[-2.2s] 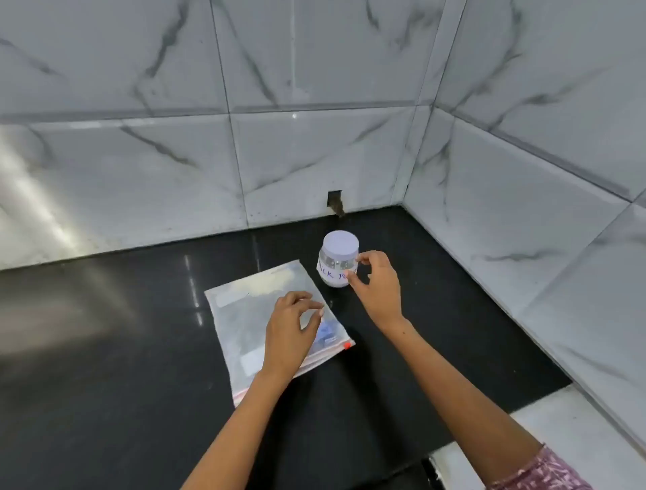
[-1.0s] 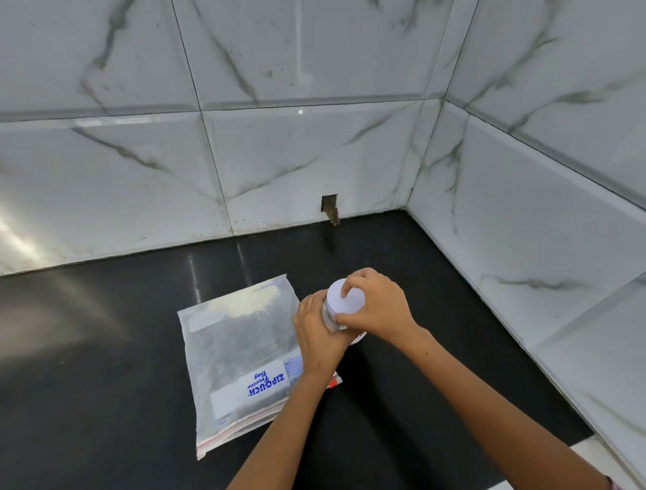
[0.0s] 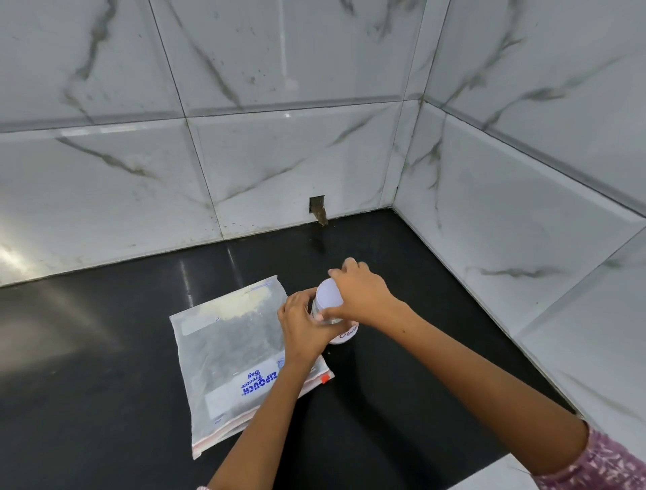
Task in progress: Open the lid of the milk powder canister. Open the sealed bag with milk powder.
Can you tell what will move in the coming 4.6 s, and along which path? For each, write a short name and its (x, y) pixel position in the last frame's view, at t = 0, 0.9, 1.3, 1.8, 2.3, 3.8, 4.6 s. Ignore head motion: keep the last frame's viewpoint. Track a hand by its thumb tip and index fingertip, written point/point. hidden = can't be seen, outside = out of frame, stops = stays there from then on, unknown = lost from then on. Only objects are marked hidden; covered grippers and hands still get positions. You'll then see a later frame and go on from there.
clear milk powder jar: (337, 325) (332, 347) (331, 340) stops
round white lid: (331, 295) (324, 315) (324, 297) (378, 368) (369, 376) stops
clear zip bag labeled milk powder: (240, 359) (240, 359) (240, 359) (240, 359) (243, 352) (217, 333) (229, 351)
left hand: (350, 319)/(322, 293) (344, 343)/(314, 313) (344, 340)/(309, 310) (347, 344)/(319, 313) (276, 405)/(264, 373) (136, 297)/(141, 296) (244, 282)/(254, 279)
right hand: (319, 313)/(330, 274) (310, 329)/(324, 291) (315, 325)/(304, 279) (364, 389)/(388, 362) (311, 406)/(316, 397) (246, 292)/(243, 282) (274, 284)/(261, 282)

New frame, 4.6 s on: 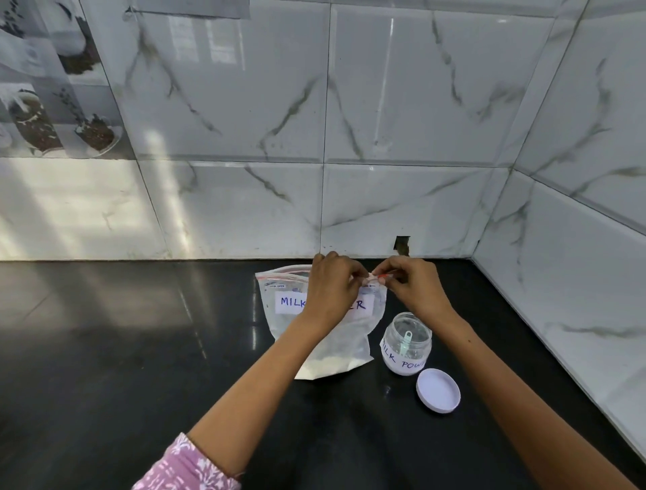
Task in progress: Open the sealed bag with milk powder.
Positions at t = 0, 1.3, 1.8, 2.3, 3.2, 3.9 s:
clear milk powder jar: (406, 345) (368, 341) (285, 356) stops
clear zip bag labeled milk powder: (328, 331) (306, 311) (315, 271) (366, 278) (369, 298) (368, 276)
left hand: (364, 270)/(369, 271) (325, 241)/(330, 237) (334, 220)/(338, 215) (381, 216)/(388, 213) (320, 251)/(323, 248) (310, 236)/(313, 232)
right hand: (381, 279)/(374, 274) (374, 346)/(384, 340) (290, 363)/(294, 341) (379, 326)/(392, 328) (437, 308)/(430, 303) (415, 290)/(410, 289)

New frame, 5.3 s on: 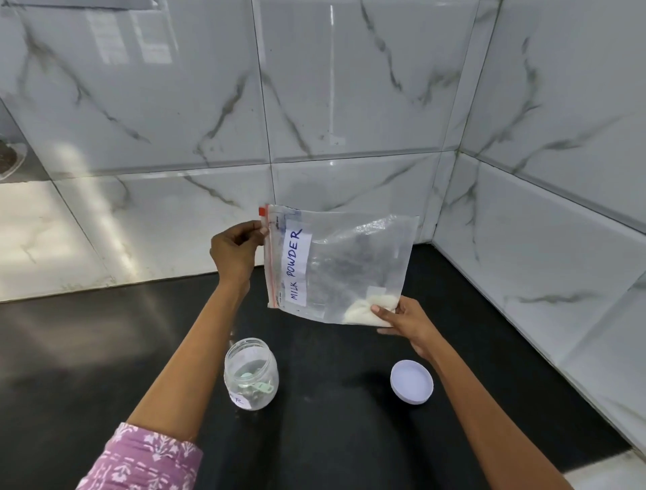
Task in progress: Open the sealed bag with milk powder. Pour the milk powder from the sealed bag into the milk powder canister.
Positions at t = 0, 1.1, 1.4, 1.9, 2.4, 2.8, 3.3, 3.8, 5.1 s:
clear zip bag labeled milk powder: (339, 267) (290, 277) (285, 282) (271, 281) (278, 290) (275, 288) (277, 294) (270, 275) (257, 288)
left hand: (263, 232)/(259, 222) (222, 293)/(240, 319) (219, 291)/(235, 300) (251, 316)/(266, 312) (207, 305)/(207, 296) (202, 310)/(191, 304) (190, 312)/(189, 309) (205, 326)/(199, 326) (201, 345)/(206, 337)
right hand: (372, 308)/(372, 299) (304, 277)/(303, 260) (301, 290)/(299, 272) (281, 269)/(275, 246) (323, 289)/(321, 271) (340, 284)/(335, 279) (344, 285)/(339, 269) (342, 274)/(335, 274) (334, 274)/(331, 274)

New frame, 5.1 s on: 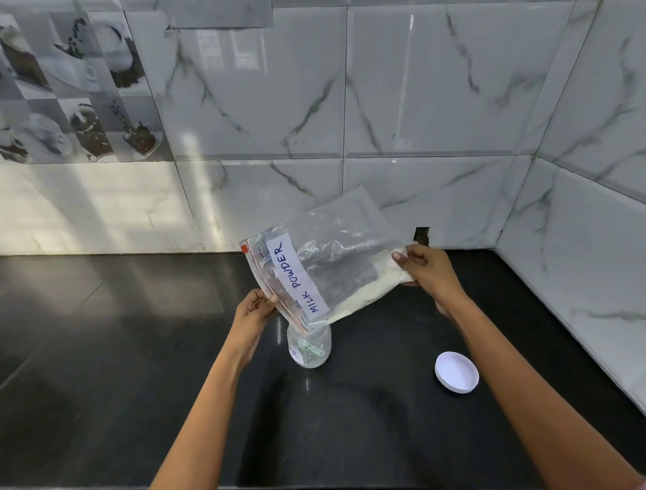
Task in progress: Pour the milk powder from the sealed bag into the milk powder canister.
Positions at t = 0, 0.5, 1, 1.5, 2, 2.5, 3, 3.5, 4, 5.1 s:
clear zip bag labeled milk powder: (326, 259) (326, 258) (327, 274) (321, 257) (309, 254) (312, 262) (319, 268) (312, 279) (293, 263) (285, 261)
left hand: (277, 299)/(280, 294) (277, 299)/(283, 295) (277, 301)/(283, 298) (280, 303)/(284, 296) (274, 307)/(276, 300) (272, 310)/(274, 304) (276, 308)/(276, 307) (274, 311)/(275, 307) (266, 311)/(266, 303) (271, 324)/(270, 324)
right hand: (394, 254)/(391, 254) (409, 258)/(409, 253) (408, 283)/(405, 274) (410, 251)/(413, 244) (392, 230)/(397, 224) (396, 241)/(398, 232) (405, 261)/(395, 258) (357, 289)/(357, 279) (341, 261)/(341, 250) (335, 245)/(332, 239)

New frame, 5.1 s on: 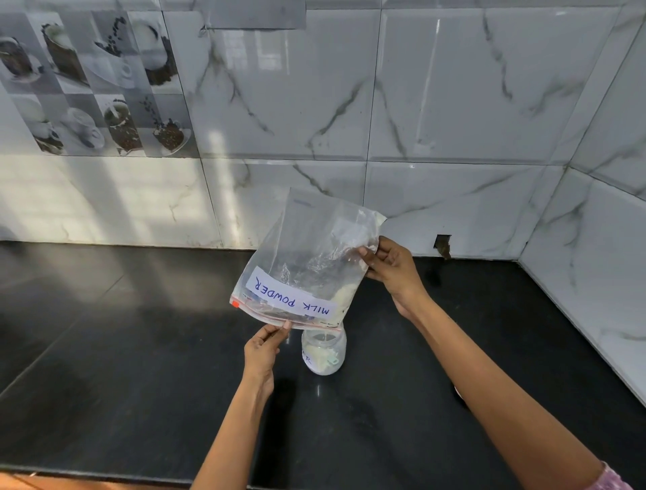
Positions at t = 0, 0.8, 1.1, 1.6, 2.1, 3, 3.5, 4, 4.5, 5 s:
clear zip bag labeled milk powder: (308, 263) (310, 270) (318, 278) (309, 288) (309, 298) (301, 299) (304, 299) (311, 297) (307, 274) (306, 293)
left hand: (290, 325)/(289, 324) (285, 324)/(288, 314) (288, 325)/(291, 313) (286, 331)/(287, 311) (293, 334)/(292, 312) (284, 318)/(283, 319) (281, 317)/(284, 317) stops
right hand: (360, 249)/(357, 243) (354, 253)/(349, 250) (340, 305)/(342, 282) (337, 285)/(328, 280) (342, 289)/(336, 283) (338, 289)/(342, 288) (345, 292)/(349, 290) (349, 262)/(348, 269) (329, 261)/(327, 247) (334, 290)/(336, 276)

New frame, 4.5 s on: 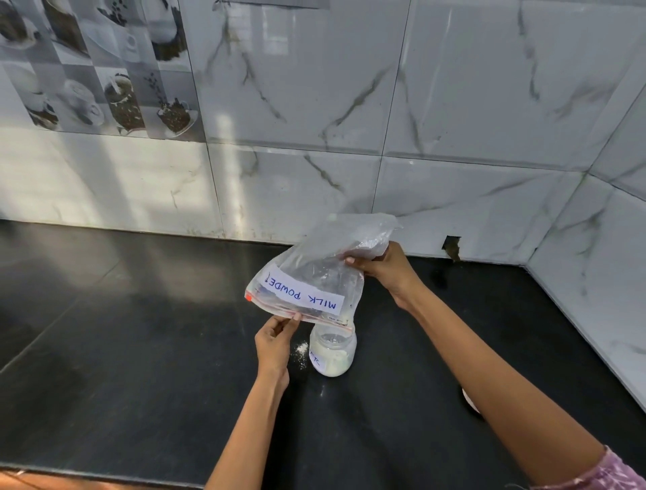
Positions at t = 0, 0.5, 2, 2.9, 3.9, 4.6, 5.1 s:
clear zip bag labeled milk powder: (321, 273) (318, 293) (315, 295) (318, 296) (322, 287) (320, 268) (312, 253)
right hand: (346, 261)/(345, 246) (351, 291)/(352, 277) (353, 302)/(358, 291) (342, 300)/(353, 285) (361, 242)/(361, 240) (355, 238)/(359, 227) (358, 214)/(360, 210)

